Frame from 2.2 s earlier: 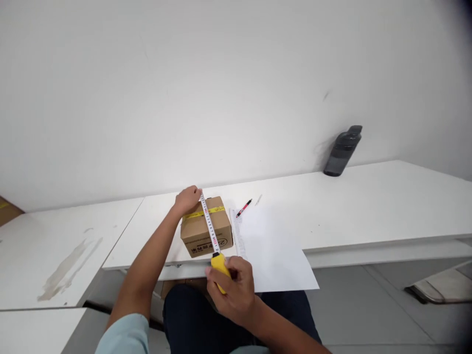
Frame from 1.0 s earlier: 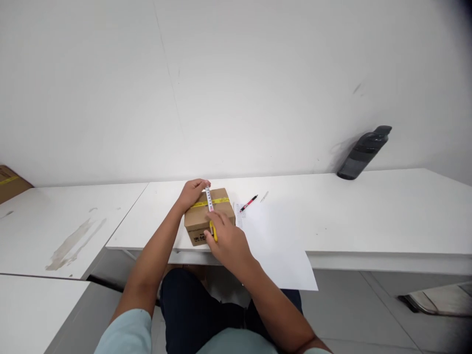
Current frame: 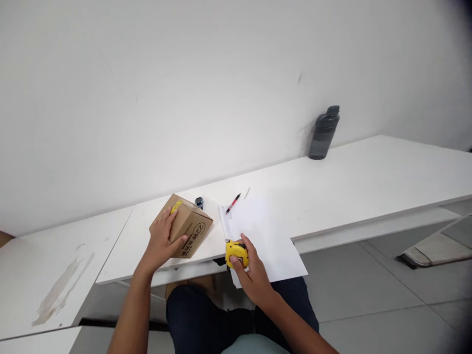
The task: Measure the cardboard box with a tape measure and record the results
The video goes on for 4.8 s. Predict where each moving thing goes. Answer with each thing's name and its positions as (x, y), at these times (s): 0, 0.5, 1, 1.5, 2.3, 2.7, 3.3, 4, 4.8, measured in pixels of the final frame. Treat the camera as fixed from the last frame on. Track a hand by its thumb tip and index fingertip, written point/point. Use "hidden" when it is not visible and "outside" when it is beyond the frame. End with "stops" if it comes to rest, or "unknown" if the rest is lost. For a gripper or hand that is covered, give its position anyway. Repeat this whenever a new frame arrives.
cardboard box with yellow tape: (184, 226) (183, 234) (182, 234) (182, 234) (182, 234) (182, 234) (183, 232) (180, 233) (173, 227)
yellow tape measure: (236, 254) (225, 264) (211, 291) (202, 269) (247, 187) (223, 199) (202, 205) (193, 209) (217, 264)
left hand: (185, 234)/(178, 210) (156, 256)/(152, 245) (194, 278)/(206, 293) (196, 281)/(207, 273) (96, 270)/(97, 279) (143, 247)/(148, 254) (163, 233)/(156, 228) (161, 237)/(160, 236) (218, 252)/(211, 248)
right hand: (235, 256)/(240, 234) (227, 255)/(227, 248) (214, 302)/(205, 280) (199, 289)/(204, 251) (247, 188)/(262, 173) (218, 203)/(231, 186) (194, 216)/(204, 196) (187, 221)/(194, 198) (227, 274)/(214, 247)

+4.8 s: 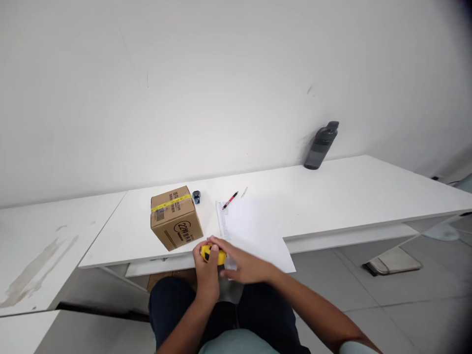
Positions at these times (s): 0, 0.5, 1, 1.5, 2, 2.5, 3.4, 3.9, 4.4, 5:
yellow tape measure: (213, 255) (217, 218) (219, 215) (209, 211) stops
red and black pen: (230, 201) (229, 199) (247, 203) (245, 209) (240, 211) stops
left hand: (215, 242)/(208, 239) (226, 222)/(219, 210) (227, 218)/(218, 207) (216, 213)/(208, 203) (218, 213)/(208, 203) (218, 213)/(208, 204) (212, 211)/(204, 203) (209, 209)/(206, 205) stops
right hand: (223, 265)/(212, 238) (229, 204)/(228, 200) (238, 195)/(237, 197) (228, 206)/(229, 212) (225, 211)/(233, 218) (226, 211)/(234, 217) (225, 211)/(235, 217) (226, 210)/(235, 216) (228, 210)/(237, 215) (239, 203)/(237, 198)

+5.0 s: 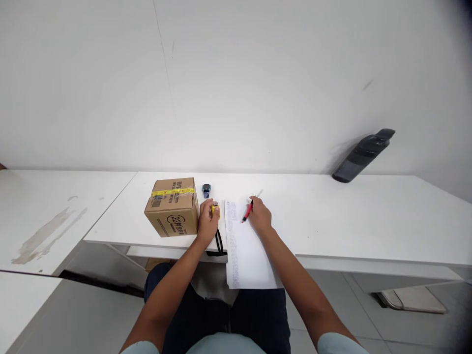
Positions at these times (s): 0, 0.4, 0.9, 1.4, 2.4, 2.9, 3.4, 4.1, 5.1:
cardboard box with yellow tape: (173, 206) (173, 206) (173, 206) (173, 206) (173, 206) (173, 206) (173, 206) (173, 206) (185, 204)
yellow tape measure: (214, 209) (215, 218) (200, 262) (175, 286) (206, 243) (244, 225) (326, 194) (255, 191) (213, 192)
left hand: (216, 209)/(216, 204) (217, 213)/(215, 211) (197, 236)/(201, 236) (157, 240)/(161, 242) (177, 253)/(192, 262) (130, 223)/(127, 236) unknown
right hand: (250, 206)/(248, 200) (233, 219)/(231, 199) (213, 258)/(204, 253) (185, 301)/(161, 269) (218, 252)/(193, 237) (259, 230)/(247, 229) (346, 192)/(322, 199) (267, 188)/(256, 194) (215, 197)/(215, 201)

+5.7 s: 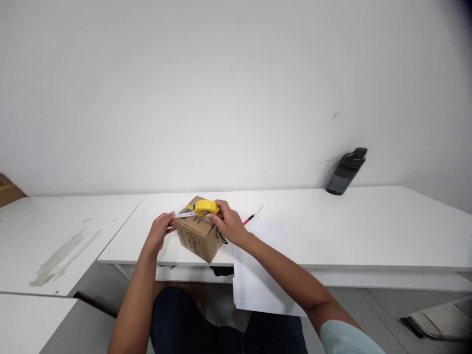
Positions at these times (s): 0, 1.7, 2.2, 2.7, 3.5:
yellow tape measure: (206, 207) (244, 304) (227, 290) (231, 285) (242, 189)
red and black pen: (249, 219) hidden (243, 232) (245, 236) (245, 236)
left hand: (175, 213)/(173, 219) (251, 296)/(238, 262) (227, 268)/(222, 278) (221, 258)/(234, 270) (187, 268)/(189, 276)

